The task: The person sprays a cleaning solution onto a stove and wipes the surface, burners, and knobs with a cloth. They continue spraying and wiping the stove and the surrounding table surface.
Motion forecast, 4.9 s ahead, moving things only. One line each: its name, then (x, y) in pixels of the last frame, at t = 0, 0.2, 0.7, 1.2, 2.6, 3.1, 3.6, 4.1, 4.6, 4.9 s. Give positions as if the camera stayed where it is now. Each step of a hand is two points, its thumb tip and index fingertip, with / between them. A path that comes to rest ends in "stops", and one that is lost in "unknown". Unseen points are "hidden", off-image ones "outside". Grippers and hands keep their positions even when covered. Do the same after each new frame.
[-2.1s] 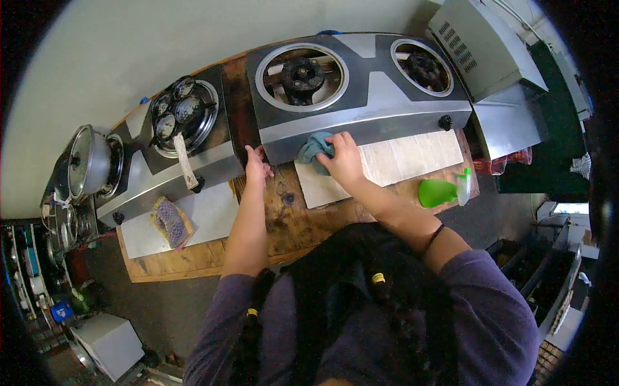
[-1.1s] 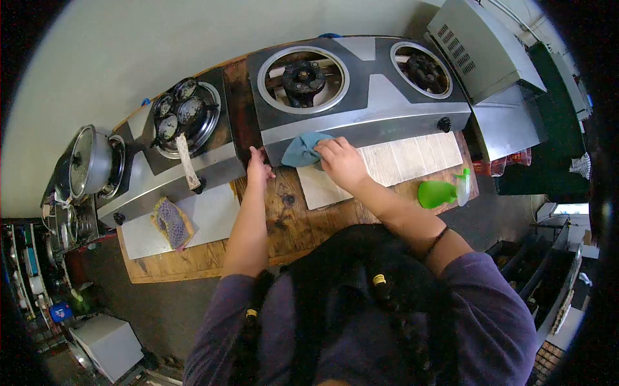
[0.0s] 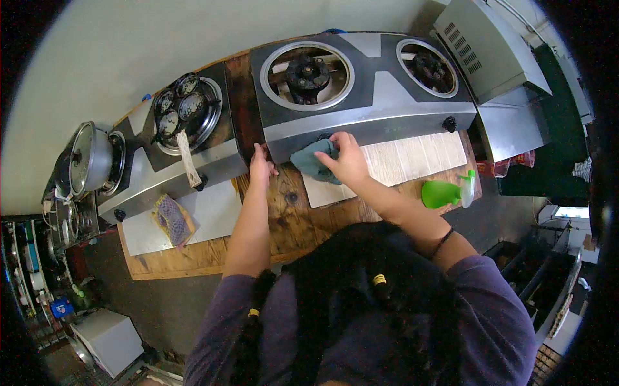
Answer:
blue cleaning cloth: (314, 160) (314, 163) (317, 167) (316, 165) (354, 158) (361, 140) (373, 139) (336, 133) (353, 145) (398, 138)
left hand: (256, 143)/(269, 145) (256, 143)/(269, 146) (257, 144)/(270, 146) (256, 144)/(269, 146) (255, 143)/(270, 144) (284, 150)/(270, 143) stops
right hand: (326, 152)/(335, 141) (325, 148)/(336, 138) (326, 154)/(332, 141) (326, 144)/(331, 136) (359, 145)/(358, 141) (359, 141)/(358, 130) (372, 139)/(382, 130) (319, 157)/(318, 155) (357, 148)/(352, 138) (412, 137)/(415, 124)

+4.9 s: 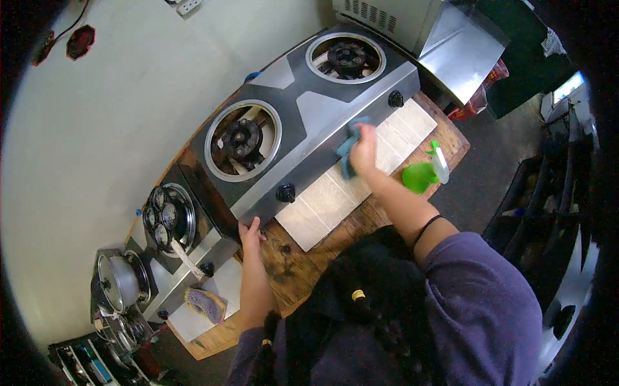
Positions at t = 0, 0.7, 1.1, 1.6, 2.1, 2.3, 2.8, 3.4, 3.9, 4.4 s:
blue cleaning cloth: (351, 147) (374, 114) (358, 115) (341, 172) (342, 184) (342, 184) (342, 184) (342, 184) (342, 184) (350, 186)
green spray bottle: (425, 174) (425, 174) (425, 174) (425, 174) (426, 175) (419, 170) (415, 147) (436, 125) (344, 224) (265, 283)
left hand: (257, 216)/(246, 212) (257, 217)/(247, 214) (257, 218)/(248, 215) (256, 216)/(248, 214) (254, 220)/(245, 220) (261, 237)/(254, 236) (352, 198)/(339, 188) (355, 193)/(337, 185) (368, 226)/(338, 211) (268, 274)/(252, 277)
right hand: (361, 140)/(356, 127) (382, 107)/(384, 100) (364, 113)/(362, 103) (337, 195)/(329, 181) (431, 177)/(436, 144) (419, 171)/(418, 140) (401, 116)/(402, 117) (430, 96)/(429, 95) (343, 242)/(326, 215) (362, 197)/(350, 191)

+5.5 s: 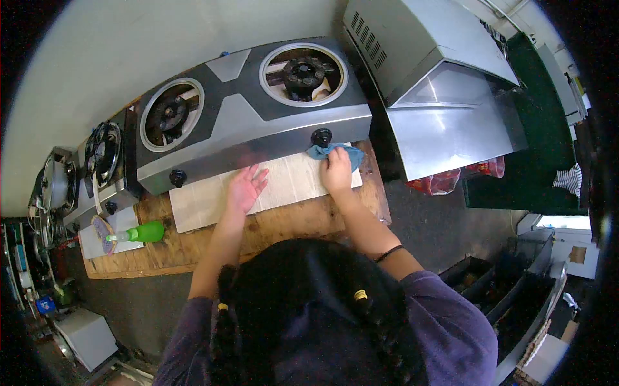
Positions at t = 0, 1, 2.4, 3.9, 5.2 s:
blue cleaning cloth: (339, 155) (321, 141) (378, 136) (331, 168) (323, 154)
right hand: (328, 161)/(329, 154) (321, 145)/(327, 133) (380, 143)/(383, 132) (331, 155)/(335, 150) (319, 145)/(326, 135)

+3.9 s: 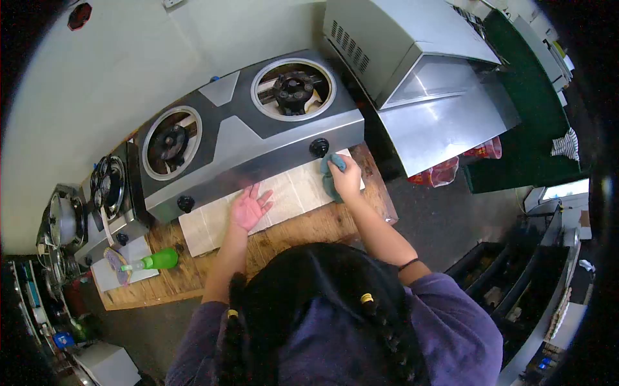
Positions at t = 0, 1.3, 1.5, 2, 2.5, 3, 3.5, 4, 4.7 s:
blue cleaning cloth: (332, 176) (322, 163) (321, 161) (360, 126) (326, 133) (344, 163) (342, 161) (351, 144) (354, 125)
left hand: (246, 190)/(252, 187) (245, 190)/(251, 187) (245, 191)/(251, 187) (244, 191)/(251, 185) (244, 192)/(252, 187) (245, 191)/(250, 186) (243, 193)/(252, 185) (234, 188)/(252, 185) (230, 188)/(252, 183)
right hand: (330, 163)/(334, 158) (317, 156)/(323, 144) (317, 147)/(323, 138) (355, 135)/(367, 117) (316, 155)/(316, 143) (322, 165)/(327, 162) (357, 154)/(360, 148) (359, 132)/(361, 123) (357, 110)/(359, 103)

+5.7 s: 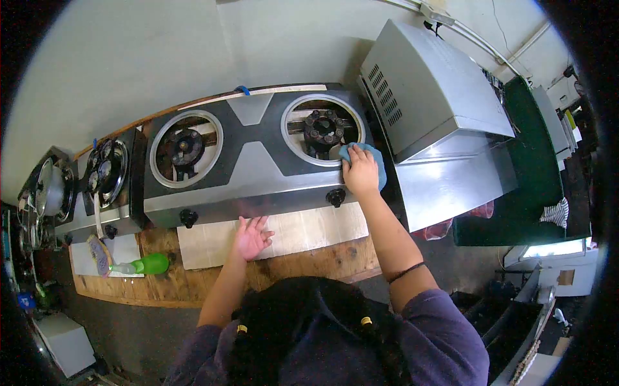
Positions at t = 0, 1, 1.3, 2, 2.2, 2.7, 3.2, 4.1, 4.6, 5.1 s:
blue cleaning cloth: (368, 162) (340, 99) (353, 119) (305, 150) (294, 143) (354, 124) (352, 121) (307, 100) (279, 133) (337, 159)
right hand: (346, 162)/(352, 147) (335, 101)/(329, 96) (355, 109)/(353, 106) (311, 145)/(310, 141) (293, 126)/(292, 120) (370, 121)/(369, 111) (355, 133)/(360, 122) (314, 95)/(310, 94) (291, 131)/(289, 132) (347, 148)/(346, 143)

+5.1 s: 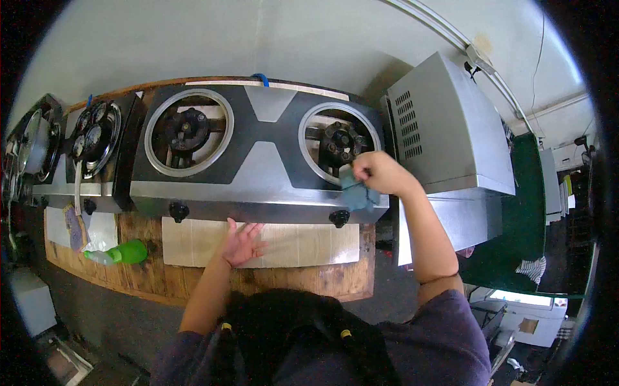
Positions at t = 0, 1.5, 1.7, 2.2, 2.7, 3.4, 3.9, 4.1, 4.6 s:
blue cleaning cloth: (356, 190) (416, 129) (395, 170) (254, 188) (214, 148) (194, 95) (231, 126) (214, 142) (186, 172)
left hand: (228, 217)/(258, 222) (228, 217)/(259, 220) (230, 220)/(260, 222) (170, 229)/(182, 223) (165, 228)/(168, 217) (175, 235)/(183, 211) (169, 228)/(176, 211) stops
right hand: (369, 180)/(370, 177) (432, 132)/(426, 126) (418, 160)/(414, 155) (254, 173)/(256, 161) (218, 154)/(217, 144) (201, 106)/(193, 95) (225, 115)/(225, 115) (218, 139)/(218, 139) (180, 157)/(179, 151)

